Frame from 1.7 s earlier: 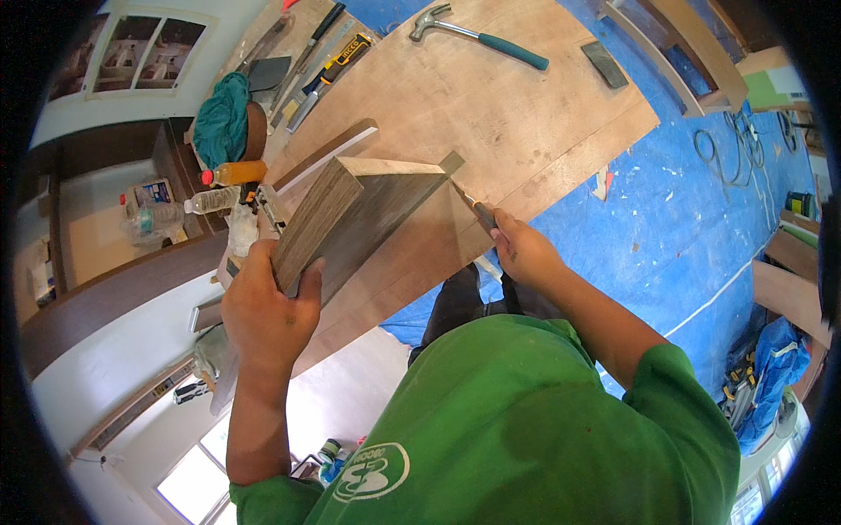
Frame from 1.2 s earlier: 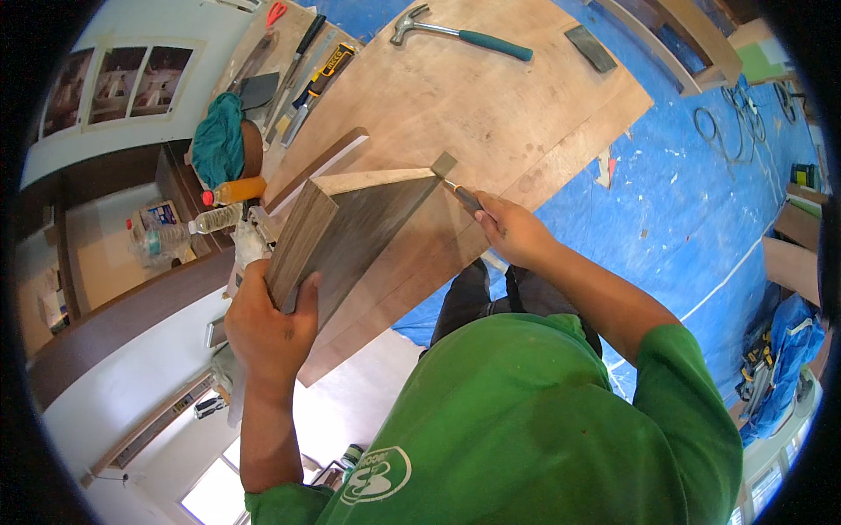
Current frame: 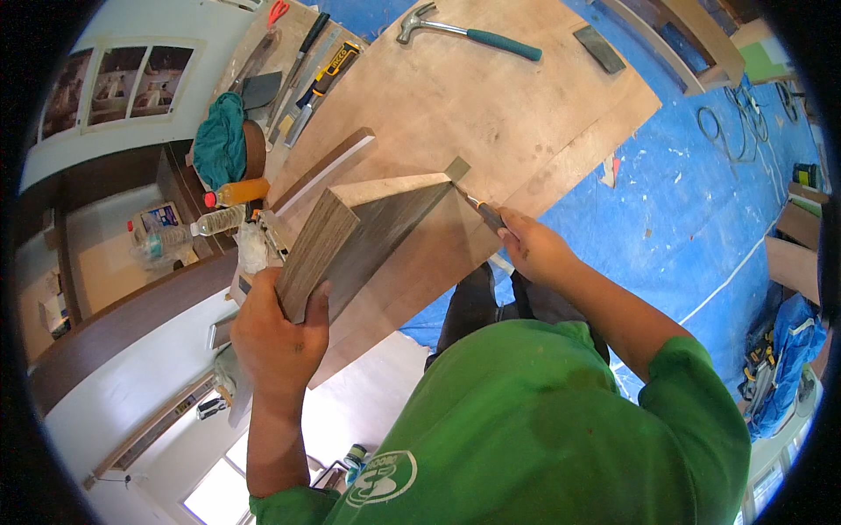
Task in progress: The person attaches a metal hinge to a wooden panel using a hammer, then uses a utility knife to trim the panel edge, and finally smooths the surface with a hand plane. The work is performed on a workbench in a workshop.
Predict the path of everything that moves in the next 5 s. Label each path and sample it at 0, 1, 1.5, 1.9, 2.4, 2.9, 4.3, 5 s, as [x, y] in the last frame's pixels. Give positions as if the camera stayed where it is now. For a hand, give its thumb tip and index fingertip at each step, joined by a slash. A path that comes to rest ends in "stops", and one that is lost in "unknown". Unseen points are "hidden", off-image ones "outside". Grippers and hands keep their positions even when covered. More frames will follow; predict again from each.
wood-grain laminated cabinet door panel: [360, 244] [356, 243] [358, 246] [359, 242] [351, 255] [325, 297] [330, 294] [301, 369]
black and yellow utility knife: [493, 219] [484, 211] [489, 219] [506, 205] [504, 117] stops
left hand: [323, 287]/[288, 274] [323, 287]/[285, 279] [324, 289]/[285, 277] [323, 288]/[286, 275] [321, 292]/[285, 281] [290, 370]/[260, 364] [326, 306]/[284, 280] [299, 354]/[257, 344]
right hand: [506, 234]/[499, 218] [493, 224]/[487, 203] [497, 231]/[491, 212] [514, 221]/[515, 198] [490, 141]/[489, 119] [452, 184]/[452, 194] [608, 200]/[612, 214] [419, 130]/[417, 103]

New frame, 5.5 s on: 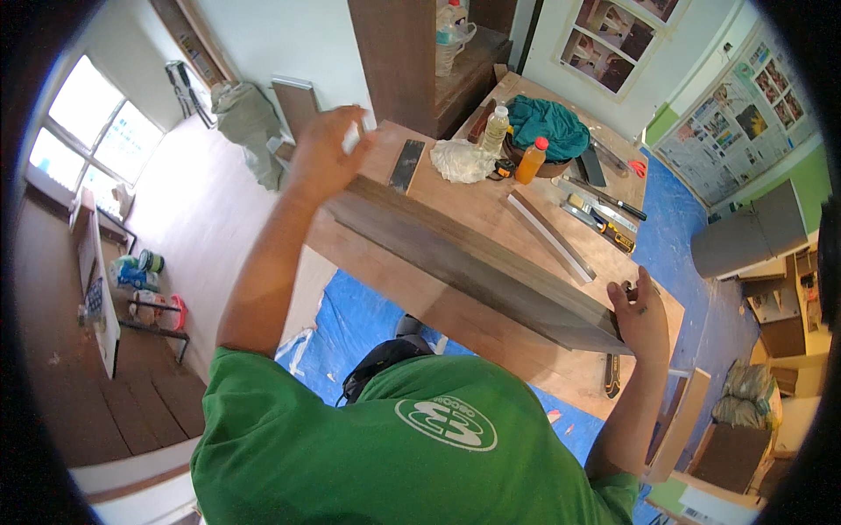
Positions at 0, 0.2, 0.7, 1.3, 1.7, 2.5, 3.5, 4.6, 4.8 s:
wood-grain laminated cabinet door panel: [453, 269] [449, 257] [447, 261] [438, 259] [443, 229] [466, 223] [466, 267] [422, 315] [429, 305]
left hand: [380, 143]/[365, 117] [361, 132]/[340, 124] [363, 141]/[350, 123] [359, 140]/[338, 119] [341, 112]/[319, 91] [291, 95]/[302, 82] [305, 154]/[315, 149] [309, 210]/[305, 216] [316, 202]/[311, 208]
right hand: [613, 286]/[642, 269] [618, 286]/[637, 286] [637, 286]/[633, 304] [678, 305]/[666, 314] [691, 323]/[668, 330] [695, 318]/[670, 305] [606, 356]/[617, 352] [548, 364]/[552, 380] [552, 355]/[558, 371]

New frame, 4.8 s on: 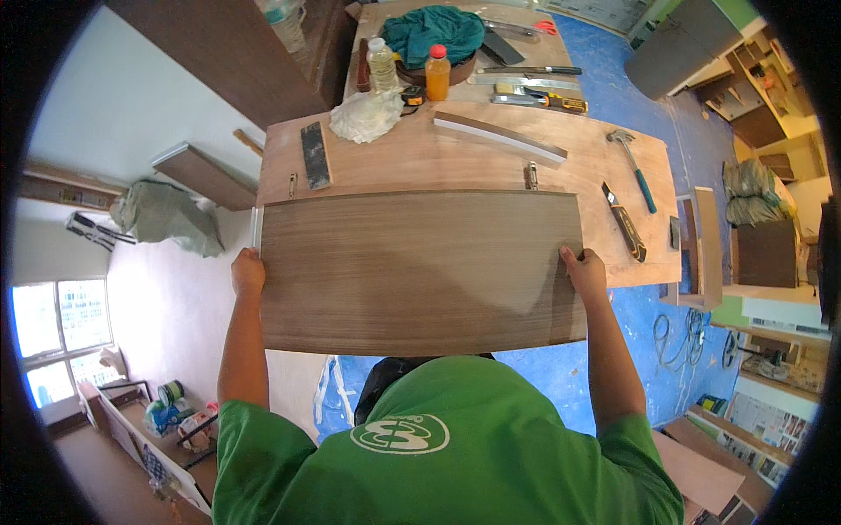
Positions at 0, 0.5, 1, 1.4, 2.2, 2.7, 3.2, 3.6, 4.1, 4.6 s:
wood-grain laminated cabinet door panel: [418, 270] [422, 237] [419, 243] [421, 243] [426, 239] [426, 238] [431, 231] stops
left hand: [253, 248]/[254, 256] [264, 219]/[263, 227] [262, 232]/[261, 238] [264, 235]/[262, 238] [273, 229]/[269, 231] [267, 225]/[261, 231] [260, 311]/[268, 312] [282, 304]/[297, 299] [445, 412]/[451, 386] unknown
right hand: [562, 251]/[576, 262] [567, 212]/[581, 227] [565, 210]/[582, 224] [562, 215]/[582, 228] [565, 217]/[584, 230] [576, 217]/[595, 221] [600, 330]/[607, 327] [567, 360]/[566, 364] [560, 379]/[558, 384] [554, 368]/[551, 375]

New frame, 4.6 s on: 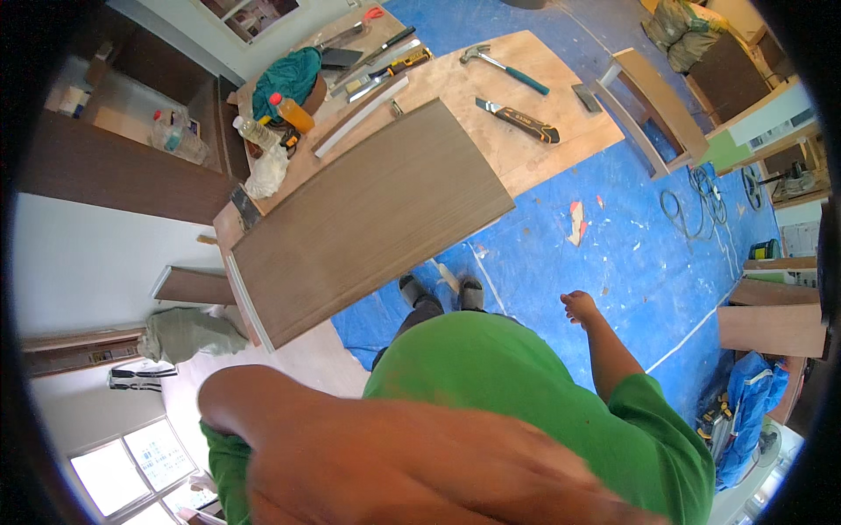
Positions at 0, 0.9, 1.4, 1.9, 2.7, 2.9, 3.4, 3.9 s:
reddish-brown wooden hand plane: [253, 137] [253, 137] [253, 137] [253, 137] [252, 130] [236, 150] [196, 326] [331, 453]
left hand: outside [356, 329]/[361, 328] [332, 334]/[346, 348] [250, 266]/[255, 263] [269, 137]/[268, 144] [248, 154]/[250, 164] [219, 349]/[222, 343] [285, 403]/[289, 391]
right hand: [561, 295]/[564, 303] [561, 286]/[565, 290] [534, 251]/[542, 260] [502, 344]/[506, 353] [439, 455]/[445, 460] [444, 458]/[451, 459] [299, 396]/[310, 370] [336, 447]/[348, 437]

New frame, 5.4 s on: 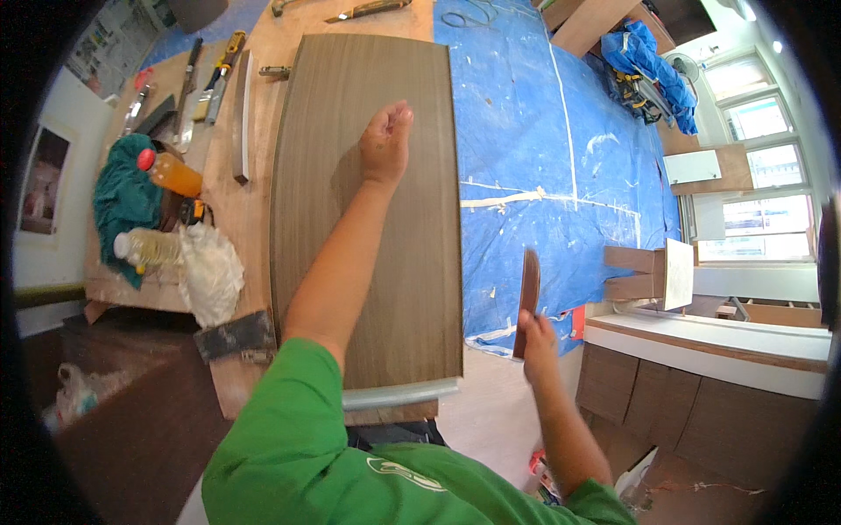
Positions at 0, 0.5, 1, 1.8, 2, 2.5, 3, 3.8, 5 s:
reddish-brown wooden hand plane: [527, 303] [460, 35] [462, 60] [459, 135] [460, 199] [484, 372] [528, 169] [469, 56] [466, 264]
left hand: [406, 113]/[403, 105] [421, 106]/[417, 103] [423, 105]/[422, 103] [407, 96]/[417, 94] [403, 91]/[411, 91] [408, 88]/[416, 92] [406, 100]/[414, 99] [417, 102]/[425, 103] [404, 86]/[412, 92]
right hand: [524, 313]/[519, 322] [453, 46]/[478, 58] [454, 42]/[470, 48] [451, 143]/[484, 152] [452, 217]/[483, 220] [467, 400]/[491, 389] [545, 155]/[529, 162] [452, 34]/[471, 39] [454, 275]/[486, 276]

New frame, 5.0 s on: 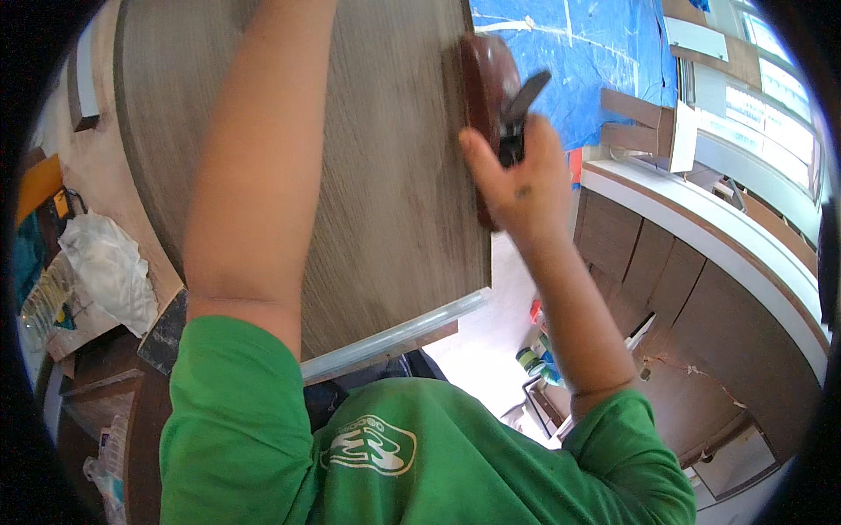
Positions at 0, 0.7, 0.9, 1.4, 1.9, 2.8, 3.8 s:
reddish-brown wooden hand plane: [493, 125] outside outside hidden outside [498, 254] hidden
right hand: [464, 138]/[514, 135] outside unknown

